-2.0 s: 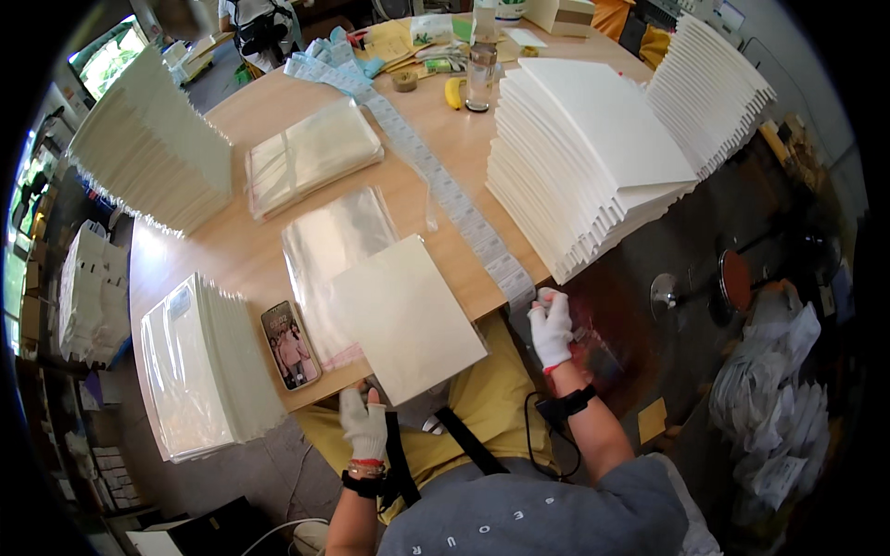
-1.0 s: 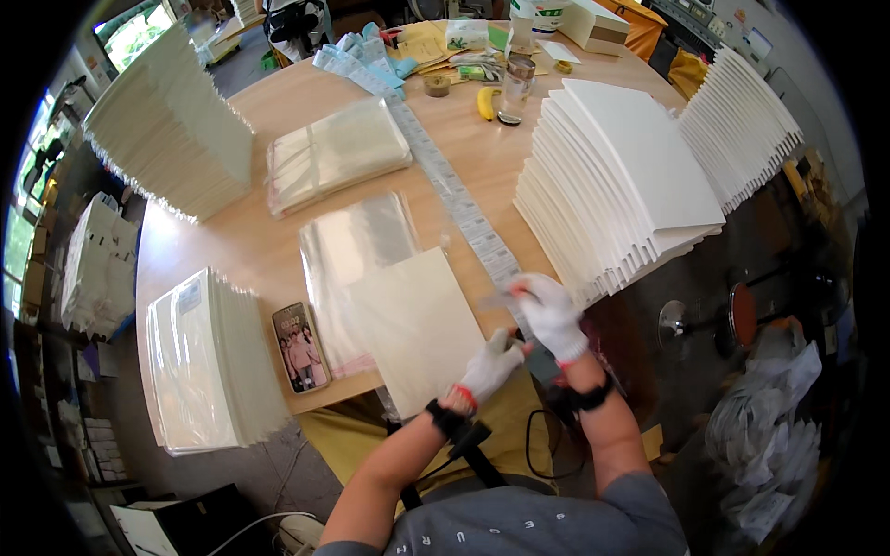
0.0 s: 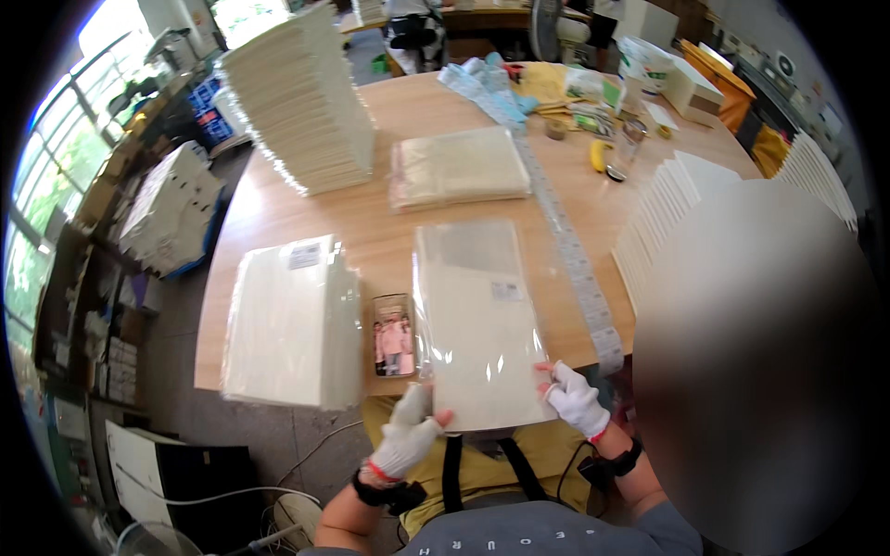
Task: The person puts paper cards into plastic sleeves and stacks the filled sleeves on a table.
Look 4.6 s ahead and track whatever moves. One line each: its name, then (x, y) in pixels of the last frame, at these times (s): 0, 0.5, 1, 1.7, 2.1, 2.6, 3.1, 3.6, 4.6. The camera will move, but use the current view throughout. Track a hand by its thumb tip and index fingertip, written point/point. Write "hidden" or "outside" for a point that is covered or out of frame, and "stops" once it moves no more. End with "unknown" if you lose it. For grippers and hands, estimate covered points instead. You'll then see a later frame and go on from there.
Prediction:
white card in clear sleeve: (483, 350) (272, 321) stops
white paper card: (712, 175) (712, 175) (712, 175) (733, 259) (729, 266) (731, 265) (577, 347) (510, 341) (540, 369)
clear plastic sleeve: (467, 250) (467, 250) (467, 250) (467, 250) (473, 291) (479, 291) (465, 277) (465, 277) (472, 287)
small barcode sticker: (506, 291) (296, 258) stops
left hand: (450, 415)/(443, 391) (230, 366)/(217, 332) (262, 356)/(254, 321) (461, 375)/(464, 360) (471, 335)/(467, 329) (468, 331)/(466, 326) (500, 322)/(497, 292) (447, 351)/(444, 330) (463, 312)/(463, 304)
right hand: (540, 389)/(534, 365) (305, 354)/(307, 345) (686, 325)/(687, 315) (737, 357)/(746, 342) (773, 354)/(747, 362) (766, 336)/(750, 333) (667, 363)/(669, 366) (581, 347)/(573, 336) (606, 383)/(599, 380)

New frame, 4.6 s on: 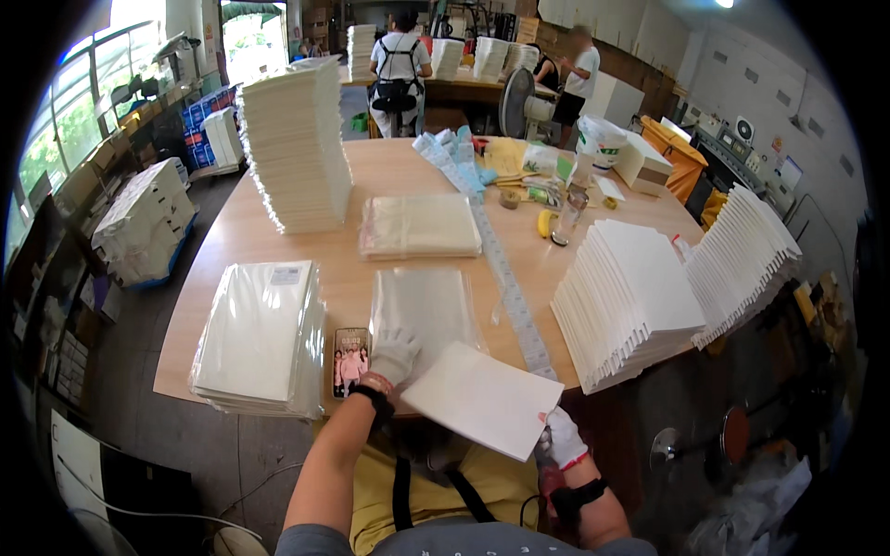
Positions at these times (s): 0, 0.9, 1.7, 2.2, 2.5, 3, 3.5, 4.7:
white paper card: (483, 399) (473, 411) (458, 362) (458, 364) (461, 361) (453, 375) (465, 375) (451, 383)
clear plastic sleeve: (424, 320) (451, 373) (458, 362) (459, 368) (464, 362) (455, 374) (465, 375) (451, 383)
long strip of labels: (506, 281) (506, 281) (506, 281) (506, 281) (506, 281) (506, 281) (527, 308) (510, 289)
left hand: (413, 350)/(414, 344) (461, 438)/(470, 429) (416, 443)/(427, 443) (408, 440)/(413, 443) (415, 430)/(414, 426) (404, 425)/(400, 434) (451, 416)/(451, 410) (418, 443)/(419, 436)
right hand: (544, 412)/(537, 409) (511, 457)/(508, 450) (429, 446)/(433, 442) (605, 443)/(606, 444) (515, 415)/(516, 408) (503, 412)/(508, 412) (553, 408)/(558, 408) (476, 333)/(480, 328)

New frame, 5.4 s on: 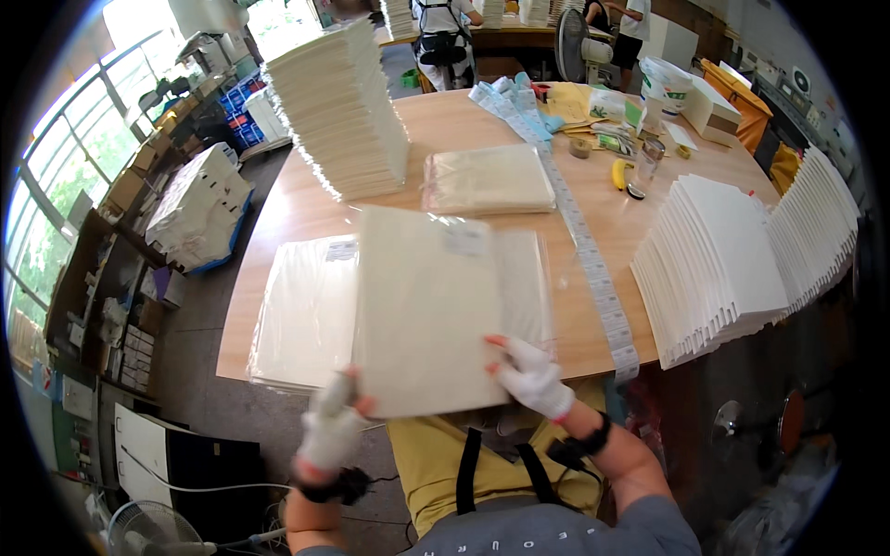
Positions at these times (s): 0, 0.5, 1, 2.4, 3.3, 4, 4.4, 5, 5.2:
white paper card: (428, 313) (320, 300) (304, 308) stops
clear plastic sleeve: (428, 313) (320, 300) (304, 308) stops
white paper card: (734, 243) (734, 243) (734, 243) (566, 366) (533, 329) (528, 330) (526, 333) (528, 344) (523, 350)
clear plastic sleeve: (519, 285) (519, 285) (519, 285) (492, 294) (530, 335) (528, 335) (527, 337) (531, 343) (525, 349)
small barcode sticker: (466, 240) (350, 240) (333, 250) stops
left hand: (366, 398)/(351, 366) (242, 349)/(238, 328) (395, 423)/(405, 405) (478, 325)/(479, 328) (528, 423)/(533, 418) (474, 410)/(483, 412) (476, 415)/(480, 414) (477, 413)/(474, 413) (476, 404)/(467, 415)
right hand: (492, 368)/(488, 339) (359, 344)/(353, 329) (759, 329)/(750, 323) (611, 402)/(605, 404) (557, 388)/(548, 391) (488, 420)/(491, 415) (691, 425)/(691, 425) (584, 399)/(584, 397) (575, 390)/(582, 392)

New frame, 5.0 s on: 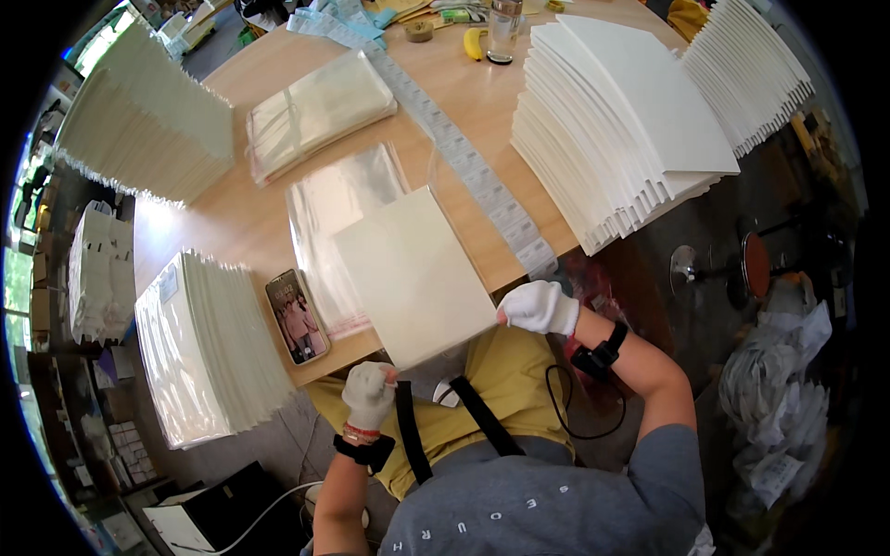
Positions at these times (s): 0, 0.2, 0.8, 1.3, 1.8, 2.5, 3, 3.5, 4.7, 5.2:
white paper card: (414, 278) (415, 284) (417, 280) (417, 280) (417, 280) (419, 287) (188, 320) (179, 362) stops
clear plastic sleeve: (414, 278) (415, 284) (417, 280) (417, 280) (417, 280) (419, 287) (188, 320) (179, 362) stops
white paper card: (651, 95) (651, 95) (651, 95) (651, 95) (651, 95) (651, 95) (651, 95) (651, 95) (653, 131) (655, 165)
clear plastic sleeve: (338, 222) (338, 222) (338, 222) (338, 222) (338, 222) (338, 222) (338, 222) (338, 222) (342, 257) (355, 244)
long strip of labels: (470, 164) (470, 164) (464, 166) (462, 156) (447, 147) stops
small barcode sticker: hidden hidden hidden (543, 266) (466, 235) (415, 220) (178, 214) (167, 287) stops
left hand: (394, 371)/(389, 372) (391, 358)/(389, 372) (460, 326)/(460, 319) (534, 271)/(526, 288) (485, 318)/(477, 297) (411, 363)/(406, 343) (177, 431)/(162, 410) (154, 432)/(140, 418) (364, 306)/(364, 299) (380, 271)/(380, 267)
right hand: (505, 318)/(504, 314) (492, 308)/(502, 307) (549, 271)/(553, 271) (568, 285)/(563, 276) (484, 221)/(478, 219) (468, 227)/(482, 217) (268, 355)/(247, 331) (292, 350)/(286, 343) (689, 270)/(699, 256) (708, 254)/(704, 230)

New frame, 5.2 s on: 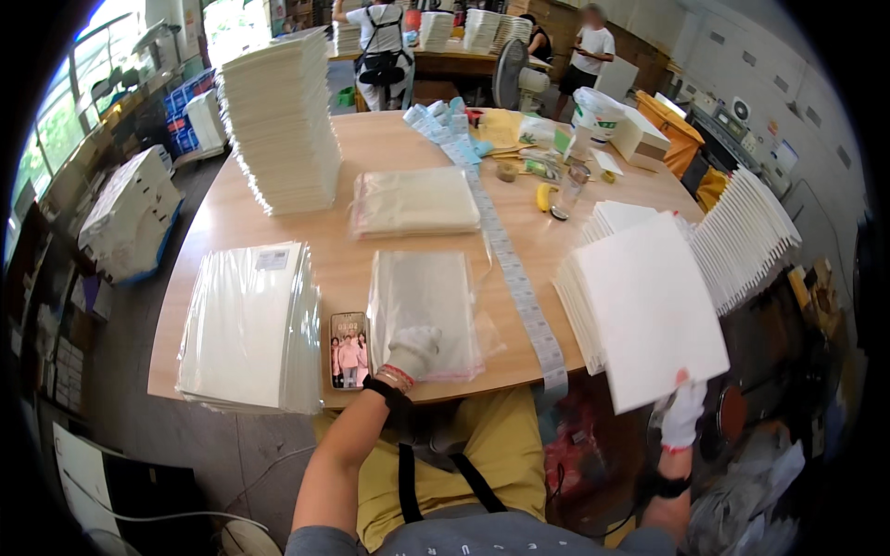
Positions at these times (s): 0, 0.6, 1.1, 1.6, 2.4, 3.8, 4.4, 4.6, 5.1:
white paper card: (651, 309) (500, 383) (476, 392) (458, 344) (454, 350) (461, 363) (457, 358) (457, 358) (458, 366)
clear plastic sleeve: (424, 314) (420, 313) (430, 350) (457, 351) (454, 354) (462, 363) (457, 358) (457, 358) (458, 366)
small barcode sticker: hidden hidden hidden hidden hidden hidden (566, 375) (552, 354) (463, 321)
left hand: (431, 343)/(430, 341) (415, 356)/(417, 361) (453, 398)/(463, 392) (462, 428)/(462, 424) (410, 421)/(426, 430) (422, 406)/(418, 399) (550, 374)/(541, 384) (539, 390)/(535, 391) (409, 428)/(407, 422)
right hand: (679, 368)/(678, 355) (557, 401)/(547, 399) (536, 429)/(530, 435) (493, 393)/(487, 395) (591, 396)/(588, 395) (564, 383)/(569, 383) (578, 392)/(579, 382) (562, 356)/(560, 350) (474, 316)/(473, 311)

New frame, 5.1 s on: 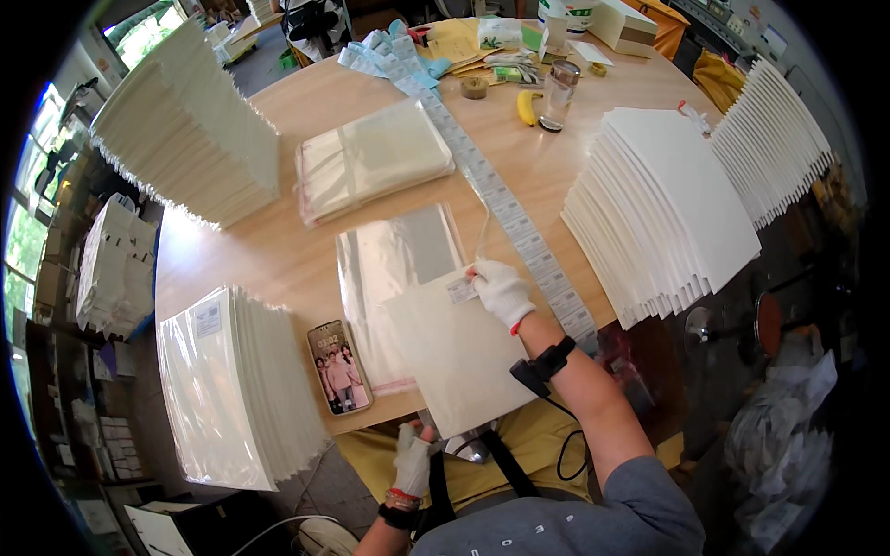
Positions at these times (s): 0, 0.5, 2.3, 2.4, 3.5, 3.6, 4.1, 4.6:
white paper card: (466, 350) (452, 365) (207, 395) stops
clear plastic sleeve: (466, 350) (452, 365) (207, 395) stops
white paper card: (688, 188) (688, 188) (688, 188) (688, 188) (670, 248) (538, 397) (522, 356) (507, 368)
clear plastic sleeve: (396, 271) (396, 271) (396, 271) (396, 271) (417, 299) (409, 290) (398, 307) (463, 333)
small barcode sticker: (462, 289) (457, 304) (193, 328) stops
left hand: (428, 429)/(426, 419) (430, 432)/(418, 405) (174, 484)/(143, 465) (183, 496)/(150, 478) (411, 332)/(408, 325) (412, 328)/(410, 322) (423, 346)/(425, 347) (492, 386)/(503, 371)
right hand: (473, 279)/(471, 271) (519, 376)/(517, 350) (560, 352)/(543, 337) (620, 331)/(608, 317) (738, 324)/(732, 289) (629, 391)/(618, 375) (585, 388)/(578, 383) (553, 416)/(549, 409)

